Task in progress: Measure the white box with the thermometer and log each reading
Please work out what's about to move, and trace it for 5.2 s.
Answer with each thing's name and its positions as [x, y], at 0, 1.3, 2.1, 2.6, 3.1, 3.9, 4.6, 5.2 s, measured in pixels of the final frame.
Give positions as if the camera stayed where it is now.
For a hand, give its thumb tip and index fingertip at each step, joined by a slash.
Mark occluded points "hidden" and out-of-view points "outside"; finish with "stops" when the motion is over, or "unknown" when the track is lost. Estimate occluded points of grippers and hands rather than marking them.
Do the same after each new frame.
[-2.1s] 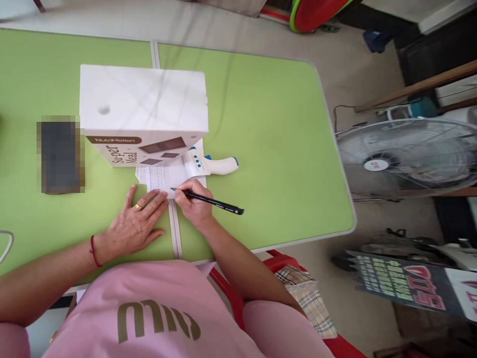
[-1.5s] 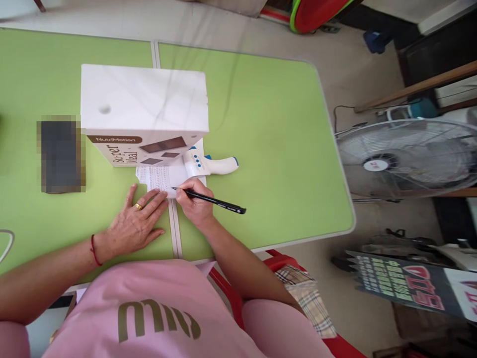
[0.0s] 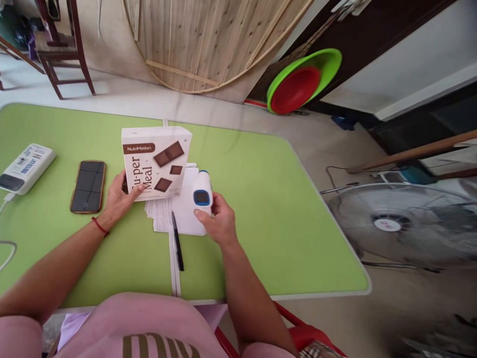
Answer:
white NutriMotion box: [155, 163] [159, 164] [158, 163] [152, 155] [150, 159] [149, 148] stops
white and blue infrared thermometer: [203, 195] [173, 207] [173, 206] [204, 198] [206, 199] [214, 199] stops
black pen: [177, 241] [177, 241] [177, 241] [177, 241] [177, 241] [212, 210] [216, 227] [208, 235]
left hand: [145, 184]/[137, 173] [144, 184]/[140, 174] [144, 184]/[139, 174] [142, 184]/[124, 157] [135, 184]/[118, 155] [165, 225]/[168, 223] stops
right hand: [195, 209]/[198, 198] [164, 220]/[165, 219] [164, 220]/[168, 216] [201, 212]/[203, 193] [215, 209]/[208, 193] [204, 217]/[209, 195] [186, 222]/[185, 221] [182, 225]/[181, 228]

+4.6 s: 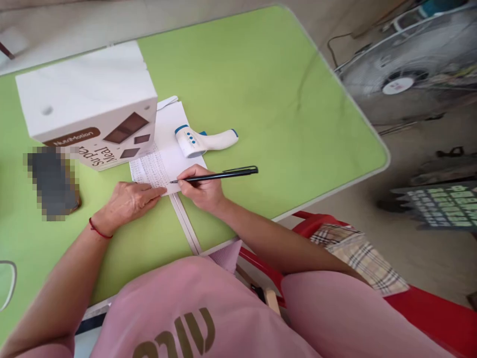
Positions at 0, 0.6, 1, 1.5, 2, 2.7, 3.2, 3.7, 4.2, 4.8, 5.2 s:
white NutriMotion box: [91, 109] [91, 109] [91, 109] [91, 109] [91, 109] [91, 109] [91, 109] [91, 109] [91, 109] [95, 122] [107, 120]
white and blue infrared thermometer: [203, 142] [203, 142] [203, 142] [203, 142] [203, 142] [203, 142] [203, 142] [203, 142] [203, 142] [189, 145] [200, 139]
black pen: [216, 176] [209, 188] [210, 189] [211, 188] [214, 186] [216, 186] [217, 185] [215, 185] [189, 192] [188, 229] [188, 229]
left hand: [159, 196]/[163, 191] [159, 195]/[163, 192] [160, 194]/[163, 192] [160, 195]/[163, 192] [160, 195]/[162, 192] [160, 195]/[162, 192] [160, 195]/[163, 192] [159, 196]/[163, 192] [104, 174]/[91, 175] [99, 157]/[64, 136] [113, 162]/[77, 141]
right hand: [180, 183]/[179, 183] [177, 188]/[177, 191] [178, 190]/[177, 192] [178, 189]/[178, 192] [179, 188]/[181, 191] [182, 185]/[184, 190] [183, 184]/[185, 191] [182, 185]/[183, 190] [188, 174]/[172, 165] [210, 154]/[190, 136] [190, 167]/[191, 153]

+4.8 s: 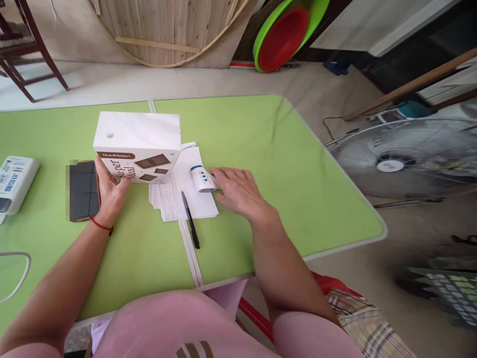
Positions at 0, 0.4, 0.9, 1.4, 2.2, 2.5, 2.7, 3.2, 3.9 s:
white NutriMotion box: [138, 148] [149, 149] [153, 160] [155, 160] [156, 160] [156, 160] [156, 160] [157, 159] [152, 157]
white and blue infrared thermometer: [205, 179] [218, 177] [180, 206] [179, 205] [178, 205] [178, 206] [178, 206] [177, 205] [174, 204]
left hand: [131, 174]/[109, 153] [144, 180]/[118, 158] [147, 180]/[139, 168] [148, 180]/[141, 172] [150, 180]/[142, 173] [150, 180]/[142, 171] [151, 180]/[142, 171] [151, 181]/[140, 167] [143, 178]/[136, 168]
right hand: [223, 190]/[207, 172] [205, 197]/[207, 186] [172, 221]/[177, 223] [169, 221]/[173, 218] [168, 222]/[173, 220] [168, 222]/[173, 220] [168, 222]/[175, 220] [167, 221]/[173, 221] [166, 220]/[173, 215]

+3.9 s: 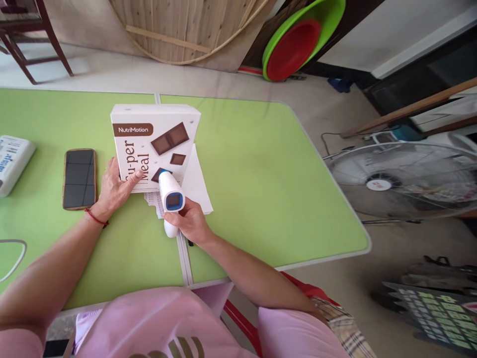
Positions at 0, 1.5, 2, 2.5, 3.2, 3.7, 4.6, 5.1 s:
white NutriMotion box: [154, 149] [153, 151] [147, 142] stops
white and blue infrared thermometer: [171, 199] [170, 201] [210, 179] [209, 185] stops
black pen: [190, 243] [190, 243] [190, 243] [190, 243] [249, 215] [221, 222] [214, 225] [216, 225]
left hand: [142, 171]/[135, 161] [139, 171]/[133, 157] [132, 169]/[126, 153] unknown
right hand: [162, 216]/[168, 211] [162, 218]/[165, 213] [216, 189]/[212, 171] [202, 198]/[200, 197] [219, 203]/[207, 196] [187, 216]/[190, 215] stops

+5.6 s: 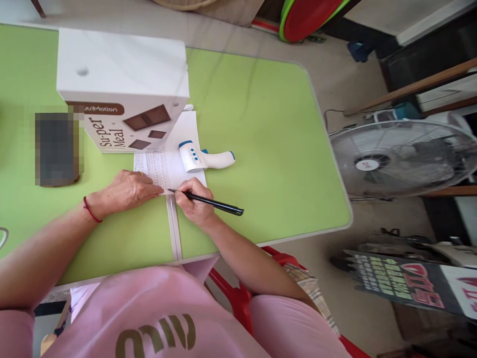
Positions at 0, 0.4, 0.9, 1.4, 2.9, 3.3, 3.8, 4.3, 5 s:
white NutriMotion box: [124, 93] [124, 93] [124, 93] [124, 93] hidden [125, 108] [131, 99] [139, 114] [141, 113]
white and blue infrared thermometer: [203, 159] [203, 159] [203, 159] [203, 159] [203, 159] [187, 157] [187, 157] [162, 173] [158, 174]
black pen: [208, 201] [207, 203] [211, 201] [213, 200] [172, 203] [172, 223] stops
right hand: [177, 192]/[181, 196] [177, 191]/[183, 197] [180, 190]/[185, 195] [180, 190]/[186, 196] [173, 188]/[157, 184] [203, 169]/[186, 153] [185, 182]/[184, 165] [156, 194]/[159, 189] [149, 193]/[154, 191]

